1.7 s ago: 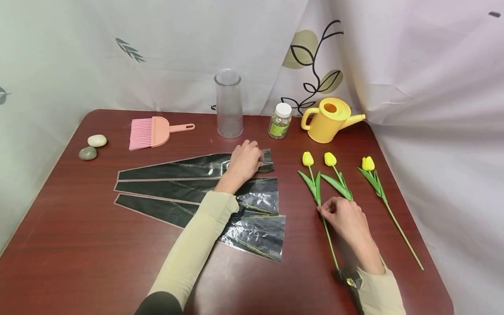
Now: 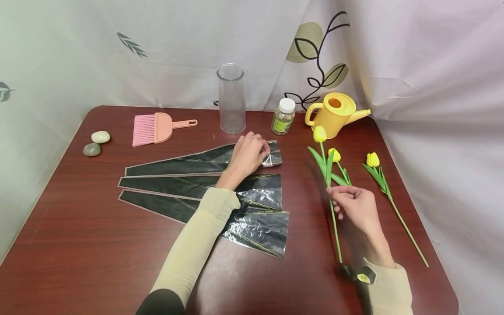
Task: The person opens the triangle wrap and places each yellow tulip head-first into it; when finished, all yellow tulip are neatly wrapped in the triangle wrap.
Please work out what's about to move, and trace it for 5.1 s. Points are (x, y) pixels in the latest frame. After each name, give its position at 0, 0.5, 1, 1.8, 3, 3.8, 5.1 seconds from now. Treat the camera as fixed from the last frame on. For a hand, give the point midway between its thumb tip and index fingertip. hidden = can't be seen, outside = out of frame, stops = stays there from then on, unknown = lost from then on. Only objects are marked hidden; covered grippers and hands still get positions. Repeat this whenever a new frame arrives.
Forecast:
yellow tulip: (329, 188) (357, 154) (334, 150) (268, 159) (237, 161) (233, 161) (218, 163)
left hand: (265, 152) (265, 153) (266, 153) (256, 154) (266, 156) (267, 157) (268, 182)
right hand: (327, 192) (347, 152) (324, 148) (277, 160) (285, 159) (293, 160) (362, 202)

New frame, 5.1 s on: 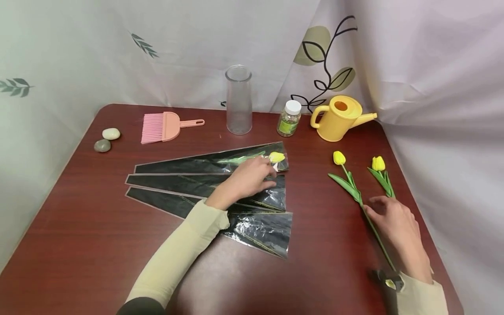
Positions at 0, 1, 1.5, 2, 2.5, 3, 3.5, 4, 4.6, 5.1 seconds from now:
yellow tulip: (363, 207) (364, 210) (368, 204) (378, 190) (347, 187) (346, 187) (315, 186) (286, 186) (284, 187) (264, 185)
right hand: (366, 204) (366, 214) (371, 208) (364, 191) (337, 188) (336, 189) (307, 187) (293, 190) (328, 185) (307, 189)

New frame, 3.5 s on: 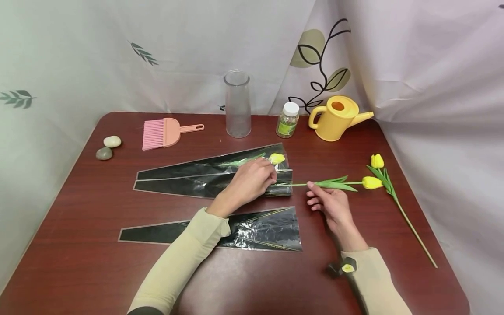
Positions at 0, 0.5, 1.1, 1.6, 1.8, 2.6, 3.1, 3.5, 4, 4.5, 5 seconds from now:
yellow tulip: (315, 185) (287, 186) (285, 187) (266, 186) (256, 186) (251, 187) (250, 186) (242, 185) (232, 185) stops
left hand: (271, 181) (268, 183) (268, 183) (272, 182) (274, 182) (273, 182) (273, 181) (274, 181) (275, 183) (273, 183) (277, 214)
right hand: (307, 187) (294, 190) (329, 183) (307, 189) (297, 191) (306, 192) (309, 190) (302, 188) (293, 190) (304, 193) (386, 196)

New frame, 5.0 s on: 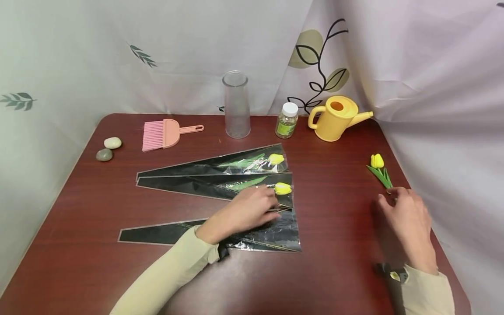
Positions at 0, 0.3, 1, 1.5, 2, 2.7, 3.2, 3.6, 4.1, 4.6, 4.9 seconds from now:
yellow tulip: (396, 201) (396, 201) (395, 206) (395, 206) (395, 206) (388, 204) (393, 198) (388, 207) (350, 212) (298, 218) (291, 218)
black triangular plastic flower sleeve: (218, 233) (219, 232) (217, 238) (217, 232) (220, 232) (223, 223) (224, 228) (224, 227) (225, 226) (225, 216) (227, 214)
left hand: (276, 214) (276, 233) (275, 229) (281, 227) (282, 230) (279, 226) (282, 223) stops
right hand: (386, 196) (396, 206) (399, 209) (399, 211) (399, 210) (388, 207) (388, 205) (381, 211) (343, 216) (300, 226) (316, 224)

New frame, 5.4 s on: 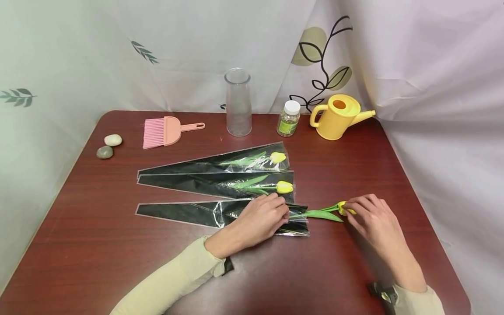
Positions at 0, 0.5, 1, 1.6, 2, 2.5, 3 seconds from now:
yellow tulip: (293, 215) (291, 215) (271, 221) (261, 219) (261, 219) (255, 219) (239, 217)
right hand: (344, 213) (336, 214) (316, 228) (311, 229) (322, 229) (317, 230) (304, 235)

